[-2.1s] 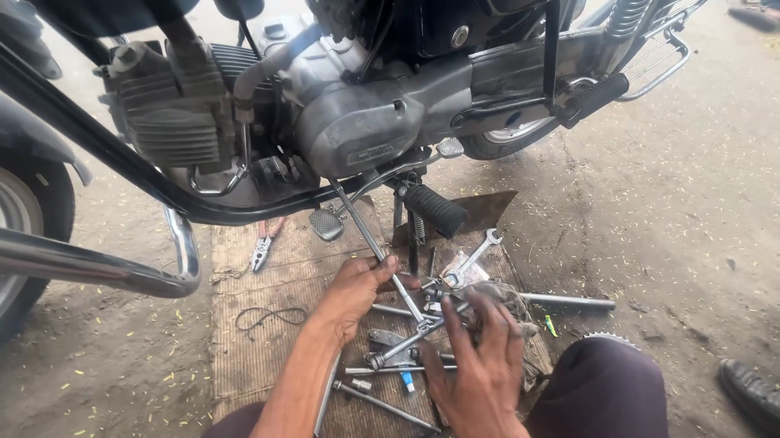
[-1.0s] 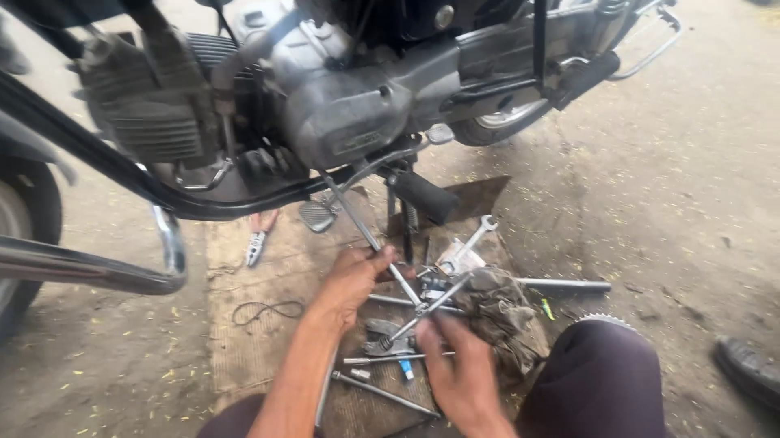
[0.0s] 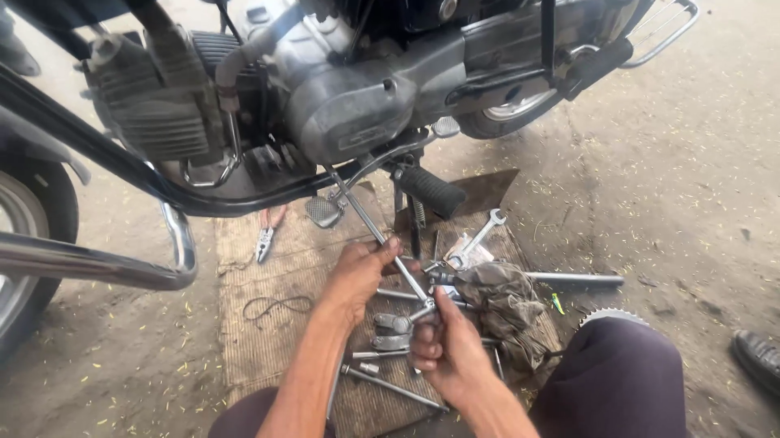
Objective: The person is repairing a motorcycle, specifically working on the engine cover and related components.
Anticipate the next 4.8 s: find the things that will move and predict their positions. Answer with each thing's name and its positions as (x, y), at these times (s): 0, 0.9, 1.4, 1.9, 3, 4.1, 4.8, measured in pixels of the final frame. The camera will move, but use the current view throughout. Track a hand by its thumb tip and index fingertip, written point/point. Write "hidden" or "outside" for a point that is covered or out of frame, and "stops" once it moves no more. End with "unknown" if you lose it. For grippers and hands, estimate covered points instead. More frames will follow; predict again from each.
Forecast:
T-handle socket wrench: (384, 242) (459, 296) (463, 216) (456, 209) (454, 213) (456, 212) (489, 221)
left hand: (398, 240)/(406, 256) (479, 302)/(475, 314) (477, 227)/(473, 215) (471, 229)/(468, 217) (475, 230)/(481, 240) (472, 227)/(482, 234) (510, 256)/(509, 255)
right hand: (448, 299)/(431, 321) (480, 349)/(480, 334) (490, 251)/(489, 236) (488, 249)/(492, 229) (519, 268)/(505, 282) (519, 260)/(518, 262) (520, 287)/(519, 269)

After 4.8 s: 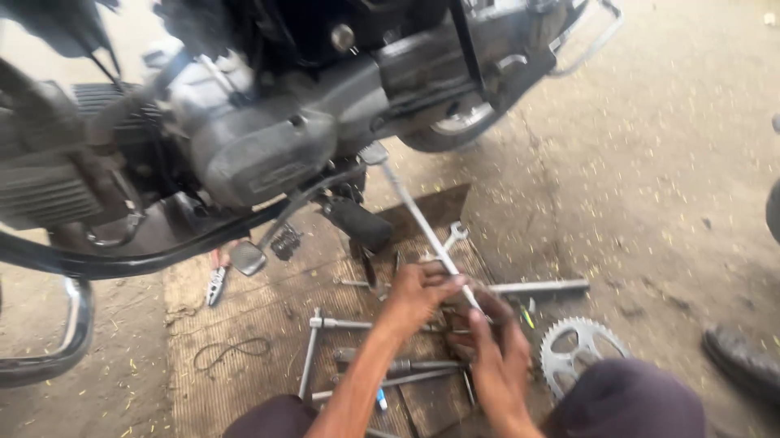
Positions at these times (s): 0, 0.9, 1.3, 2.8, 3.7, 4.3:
T-handle socket wrench: (435, 243) (372, 213) (371, 210) (374, 223) (308, 284) (309, 272)
left hand: (460, 280)/(461, 277) (398, 232)/(414, 220) (399, 225)/(413, 221) (375, 239)/(340, 214) (293, 253)/(296, 237) (295, 256)/(289, 231)
right hand: (471, 313)/(472, 293) (451, 304)/(438, 263) (436, 344)/(436, 280) (426, 290)/(426, 263) (332, 356)/(338, 306) (364, 334)/(347, 293)

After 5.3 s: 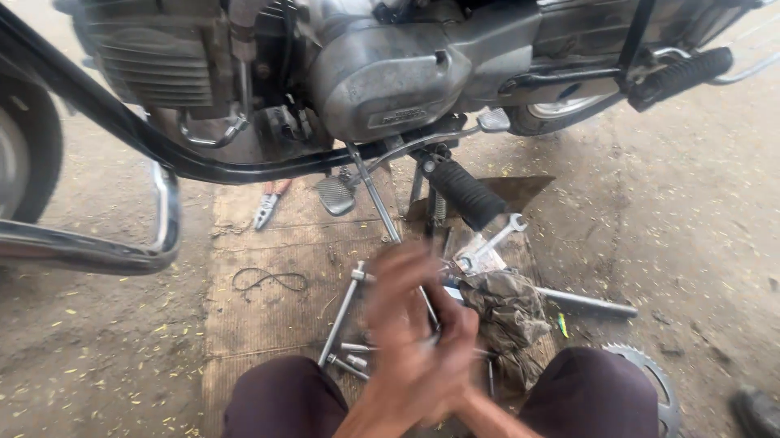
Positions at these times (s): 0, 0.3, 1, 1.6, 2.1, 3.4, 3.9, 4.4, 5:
T-handle socket wrench: (396, 241) (402, 257) (412, 400) (412, 400) (412, 400) hidden hidden hidden hidden
dirty cloth rag: (507, 321) (507, 321) (507, 321) (516, 311) (484, 291) (557, 341) (489, 321) (493, 315) (493, 315)
red-handled pliers: (268, 203) (268, 203) (268, 203) (277, 201) (334, 268) (386, 274) stops
left hand: (475, 336)/(450, 266) (471, 267)/(469, 244) (304, 263)/(293, 256) (269, 232)/(259, 218) (317, 290)/(314, 266) (468, 329)/(480, 285) (453, 320)/(463, 295) unknown
right hand: (404, 302)/(419, 268) (439, 315)/(430, 318) (477, 346)/(483, 341) (518, 312)/(525, 299) (464, 293)/(448, 261) (562, 356)/(564, 337) (528, 315)/(526, 314) (674, 257)/(664, 251) (575, 116)/(566, 111)

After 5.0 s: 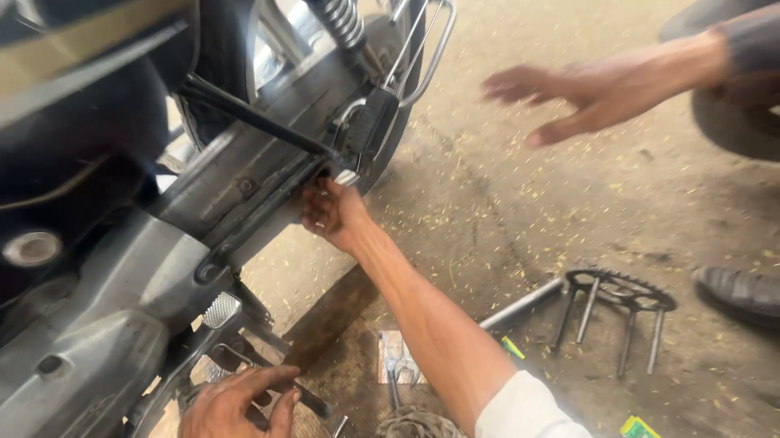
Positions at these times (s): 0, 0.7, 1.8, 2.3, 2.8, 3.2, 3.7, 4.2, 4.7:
dirty cloth rag: (414, 425) (414, 425) (414, 425) (414, 425) outside outside (402, 407) (397, 421) outside
left hand: (294, 395)/(291, 369) (288, 400)/(287, 378) (294, 403)/(293, 376) (281, 365)/(268, 344) (226, 437)/(141, 396) (218, 430)/(151, 394) (216, 425)/(156, 389) (223, 423)/(169, 389) (226, 421)/(175, 384)
right hand: (324, 178)/(313, 180) (330, 185)/(323, 191) (324, 263)/(324, 230) (332, 326)/(334, 306) (483, 253)/(466, 246) (442, 188)/(422, 177) outside outside (586, 190)/(588, 196)

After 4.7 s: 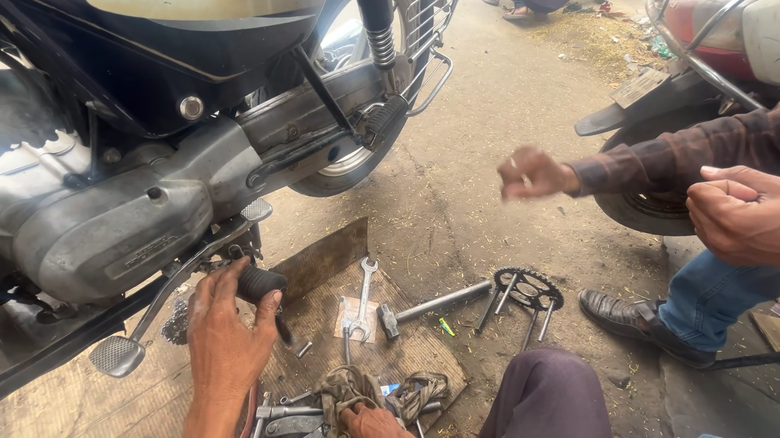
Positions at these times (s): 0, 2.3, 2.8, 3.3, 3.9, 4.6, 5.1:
dirty cloth rag: (366, 397) (371, 405) (371, 405) (371, 405) (371, 405) (353, 390) (339, 381)
left hand: (280, 299)/(245, 265) (299, 287)/(284, 279) unknown
right hand: (551, 198)/(551, 206) (300, 245)/(320, 200) (348, 222)/(361, 196) (368, 225)/(379, 202) (661, 419)/(631, 405) (384, 331)/(374, 322) (331, 371)/(336, 361)

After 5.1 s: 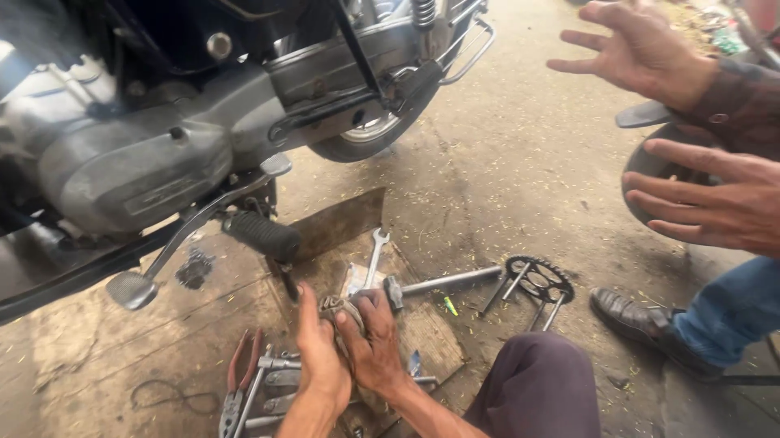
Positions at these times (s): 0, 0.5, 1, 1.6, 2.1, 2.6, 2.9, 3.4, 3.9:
dirty cloth rag: (346, 328) (355, 330) (341, 371) (337, 390) (337, 390) (337, 390) (337, 390) (337, 390) (352, 359)
sprocket tool with welded rods: (539, 279) (539, 279) (539, 279) (539, 279) (542, 272) (545, 288) (533, 283) (455, 325) (455, 325)
left hand: (302, 291)/(338, 286) (288, 292)/(315, 302) (237, 273)/(298, 276) (203, 314)/(223, 299) (193, 405)/(183, 393) (269, 364)/(258, 353) (269, 365)/(260, 354) (254, 361)/(249, 349) (242, 360)/(231, 344)
right hand: (343, 314)/(347, 307) (381, 289)/(375, 298) (331, 344)/(338, 342) (454, 237)/(450, 239) (540, 264)/(567, 283) (547, 294)/(544, 296) (541, 319)/(535, 310) (464, 293)/(460, 266) (341, 431)/(313, 385)

